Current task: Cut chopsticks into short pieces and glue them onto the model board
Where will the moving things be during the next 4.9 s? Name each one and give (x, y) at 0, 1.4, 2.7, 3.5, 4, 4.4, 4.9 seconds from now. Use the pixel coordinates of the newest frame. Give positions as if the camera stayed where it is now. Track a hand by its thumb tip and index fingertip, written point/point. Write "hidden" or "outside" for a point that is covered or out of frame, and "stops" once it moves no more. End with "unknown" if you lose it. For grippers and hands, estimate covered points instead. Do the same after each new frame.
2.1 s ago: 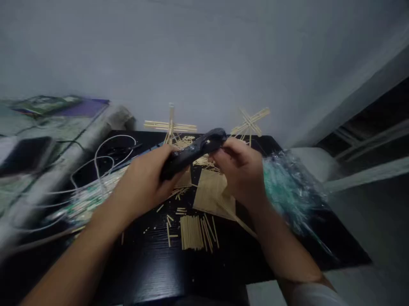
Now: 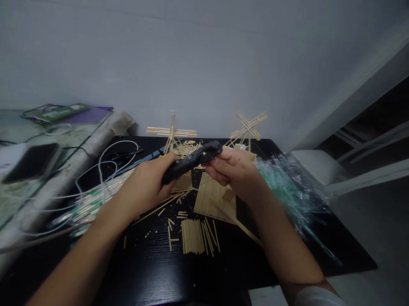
black cutting pliers: (191, 162) (187, 162) (178, 165) (165, 146) (167, 146) (152, 136) (147, 138)
long bamboo chopstick: hidden hidden (199, 162) (207, 156) (204, 167) (200, 171) (200, 174)
left hand: (173, 177)/(178, 171) (169, 177)/(173, 174) (181, 175)/(181, 172) (175, 159)/(162, 186) (174, 160)/(174, 166) (172, 154)/(175, 147) (171, 153)/(175, 145)
right hand: (206, 156)/(205, 166) (201, 155)/(203, 169) (191, 161)/(193, 166) (219, 140)/(233, 149) (222, 140)/(237, 150) (213, 145)/(231, 153) (207, 150)/(224, 156)

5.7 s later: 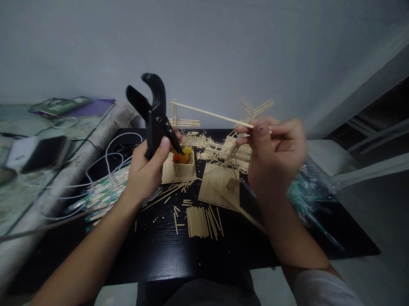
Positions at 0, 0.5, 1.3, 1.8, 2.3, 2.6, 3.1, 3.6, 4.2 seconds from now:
black cutting pliers: (157, 122) (127, 117) (107, 110) (57, 111) (78, 114) (71, 112) (59, 117) (47, 121) (52, 121)
long bamboo chopstick: (220, 117) (214, 122) (182, 131) (160, 149) (171, 159) (167, 155) (162, 151) (158, 148) (159, 148)
narrow strip of joined chopsticks: (242, 211) (242, 211) (242, 211) (235, 208) (232, 207) (230, 206) (218, 169) (204, 178) (202, 177)
left hand: (170, 136)/(178, 135) (150, 126)/(164, 124) (154, 122)/(145, 131) (121, 110)/(114, 133) (146, 122)/(131, 133) (137, 123)/(126, 129) (127, 115)/(116, 125) (118, 109)/(104, 133) (107, 117)/(98, 127)
right hand: (256, 115)/(268, 136) (253, 120)/(259, 135) (222, 135)/(238, 145) (203, 192)/(202, 184) unknown

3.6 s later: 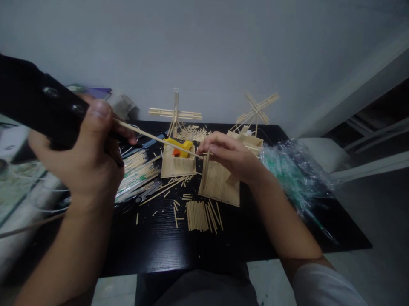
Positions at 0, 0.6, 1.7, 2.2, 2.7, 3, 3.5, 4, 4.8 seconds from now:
black cutting pliers: (32, 102) (38, 102) (113, 106) (93, 89) (143, 122) (145, 121) (129, 110) (136, 115) (147, 125)
long bamboo chopstick: (158, 139) (160, 140) (181, 154) (194, 131) (196, 130) (205, 127) (197, 121) (192, 120) (190, 126)
narrow strip of joined chopsticks: (206, 173) (204, 171) (196, 166) (220, 165) (221, 163) (226, 165) (223, 162) (221, 151) (219, 152)
left hand: (115, 93)/(99, 121) (102, 100)/(93, 114) (157, 117)/(146, 126) (135, 111)/(128, 119) (151, 133)/(141, 137) (152, 134)/(148, 135) (142, 126)/(139, 126) (148, 131)/(144, 132) (151, 133)/(144, 139)
right hand: (204, 147)/(204, 149) (200, 147)/(199, 153) (186, 152)/(196, 172) (199, 142)/(197, 155) (202, 137)/(201, 155) (203, 145)/(197, 150) (203, 148)/(201, 147) (207, 144)/(202, 144) (206, 147)/(199, 151)

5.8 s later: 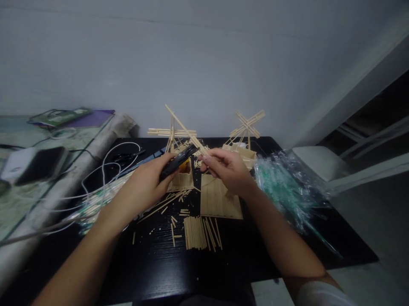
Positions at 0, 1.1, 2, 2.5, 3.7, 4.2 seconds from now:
long bamboo chopstick: (185, 130) (182, 132) (177, 136) (176, 137) (179, 134) (173, 130)
left hand: (179, 171)/(181, 162) (178, 177)/(185, 166) (176, 180)/(187, 160) (171, 183)/(185, 168) unknown
right hand: (198, 156)/(202, 169) (198, 155)/(206, 173) (194, 159)/(204, 175) (196, 161)/(205, 175) (197, 163)/(197, 166) (193, 156)/(207, 177)

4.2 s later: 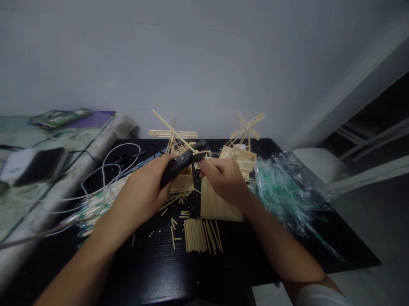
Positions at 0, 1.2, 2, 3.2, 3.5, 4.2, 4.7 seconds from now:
black cutting pliers: (179, 165) (173, 162) (177, 163) (165, 159) (141, 140) (144, 137) (178, 165)
long bamboo chopstick: (174, 132) (170, 128) (172, 131) (199, 142) (183, 162) (175, 180) (175, 180)
narrow strip of joined chopsticks: hidden (234, 203) (215, 205) stops
short chopstick piece: hidden hidden hidden hidden hidden (187, 182) (202, 186)
left hand: (174, 176)/(181, 162) (179, 167)/(161, 179) (177, 163)/(167, 178) (174, 160)/(155, 178) (165, 151)/(162, 155) (165, 157)/(161, 154) (160, 172)/(169, 160)
right hand: (194, 158)/(208, 179) (199, 194)/(197, 197) (193, 168)/(196, 167) (199, 179)/(191, 161) (190, 193)/(179, 177) (180, 199)/(182, 171) (192, 177)/(197, 170)

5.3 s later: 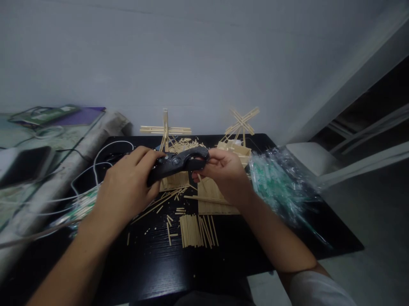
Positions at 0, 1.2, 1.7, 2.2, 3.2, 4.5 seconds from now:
black cutting pliers: (175, 163) (176, 163) (176, 164) (152, 144) (164, 151) (170, 159)
short chopstick piece: (198, 176) (198, 176) (198, 176) (186, 208) hidden (196, 175)
left hand: (154, 174)/(163, 158) (157, 172)/(162, 158) (156, 172)/(161, 165) (146, 160)/(153, 151) (156, 163)/(162, 156) (157, 170)/(159, 165)
right hand: (186, 168)/(194, 163) (187, 169)/(191, 162) (187, 169)/(192, 163) (178, 205)/(181, 205) (178, 214)/(183, 211) (187, 158)/(190, 165)

